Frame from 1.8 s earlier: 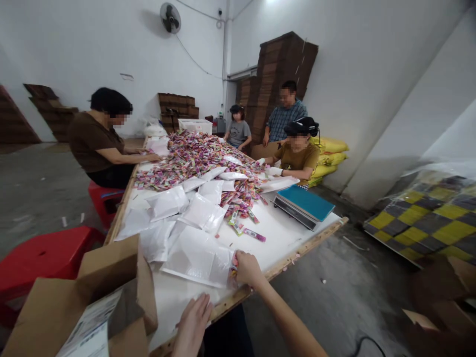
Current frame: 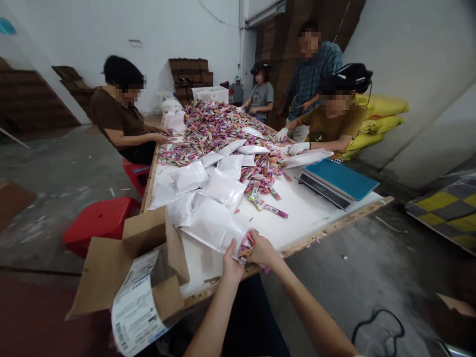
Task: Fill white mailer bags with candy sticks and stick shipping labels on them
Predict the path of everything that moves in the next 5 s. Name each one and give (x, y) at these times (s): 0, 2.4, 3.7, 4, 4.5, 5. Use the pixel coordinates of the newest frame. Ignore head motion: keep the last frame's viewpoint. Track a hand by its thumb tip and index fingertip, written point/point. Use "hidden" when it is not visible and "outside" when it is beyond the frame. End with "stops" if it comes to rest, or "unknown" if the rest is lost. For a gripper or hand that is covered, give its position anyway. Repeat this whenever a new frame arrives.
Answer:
white mailer bag: (214, 227) (222, 233) (210, 227) (211, 226) (208, 223) (216, 221)
left hand: (237, 238)/(241, 234) (218, 184)/(224, 189) (234, 248)/(235, 238) (237, 238)/(237, 240) (233, 235)/(234, 239) (240, 258)/(234, 254)

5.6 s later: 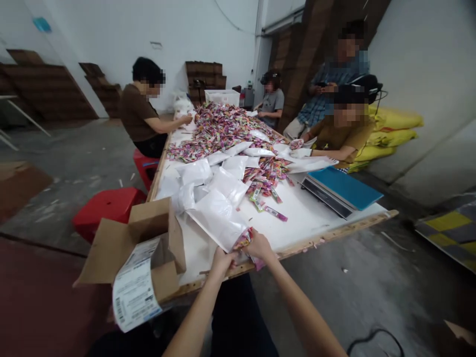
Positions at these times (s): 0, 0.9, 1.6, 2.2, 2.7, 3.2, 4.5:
white mailer bag: (219, 220) (211, 245) (210, 236) (209, 235) (209, 238) (214, 236) (207, 250)
bunch of candy sticks: (244, 242) (242, 256) (243, 254) (250, 280) (251, 285) (253, 275) (233, 281)
right hand: (239, 249)/(246, 237) (240, 271)/(246, 250) (239, 272)/(247, 251) (241, 265)/(244, 258) (240, 275)/(243, 251) (241, 271)/(245, 262) unknown

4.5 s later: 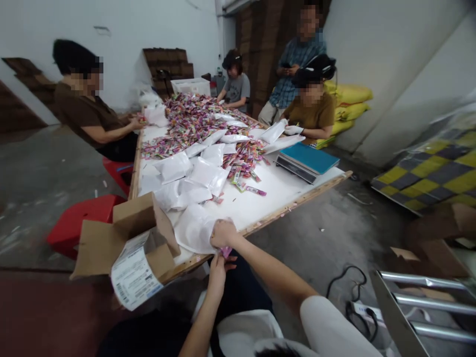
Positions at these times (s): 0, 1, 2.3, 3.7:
bunch of candy sticks: (225, 250) (208, 245) (209, 260) hidden
left hand: (227, 251)/(228, 254) (215, 258)/(217, 261) (214, 259)/(218, 270) (213, 257)/(204, 254)

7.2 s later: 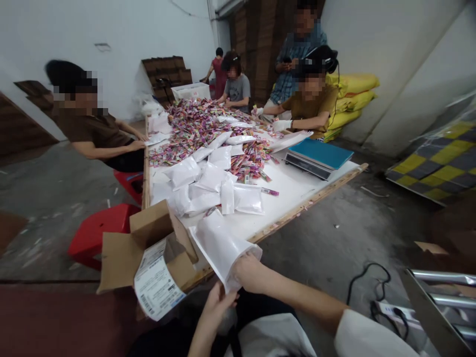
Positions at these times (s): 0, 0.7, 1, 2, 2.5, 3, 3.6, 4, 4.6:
white mailer bag: (223, 246) (223, 252) (221, 253) (219, 251) (222, 244) (227, 241) (221, 229) (217, 229) (217, 230)
strip of shipping labels: (156, 281) (156, 281) (156, 281) (156, 281) (156, 281) (156, 281) (156, 281) (162, 275) (169, 287)
left hand: (235, 286)/(234, 278) (223, 267)/(224, 271) (210, 282)/(208, 278) (206, 296)/(212, 299) (211, 284)/(210, 286) (219, 260)/(211, 263) (224, 264)/(213, 251) (177, 294)/(168, 295) (177, 306)/(182, 292)
right hand: (235, 274)/(229, 275) (244, 296)/(240, 300) (308, 295)/(300, 289) (250, 257)/(249, 261) (245, 249)/(249, 250) (249, 238)/(251, 232) (236, 223)/(237, 205) (222, 236)/(218, 225) (191, 297)/(193, 272)

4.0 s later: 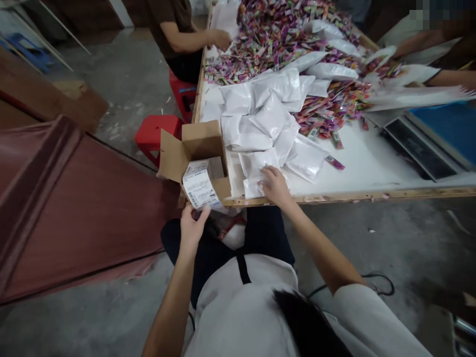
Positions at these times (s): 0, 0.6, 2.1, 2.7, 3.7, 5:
strip of shipping labels: (199, 185) (206, 197) (208, 201) (210, 205) (208, 200) hidden
single shipping label: hidden hidden hidden (380, 203) (261, 175) hidden
left hand: (209, 205)/(200, 202) (211, 214)/(214, 206) (211, 198)/(210, 194) (209, 198)/(208, 194) (215, 202)/(213, 198) unknown
right hand: (259, 181)/(258, 169) (224, 214)/(229, 196) (242, 216)/(238, 204) (354, 183)/(335, 177) (312, 161)/(306, 158) unknown

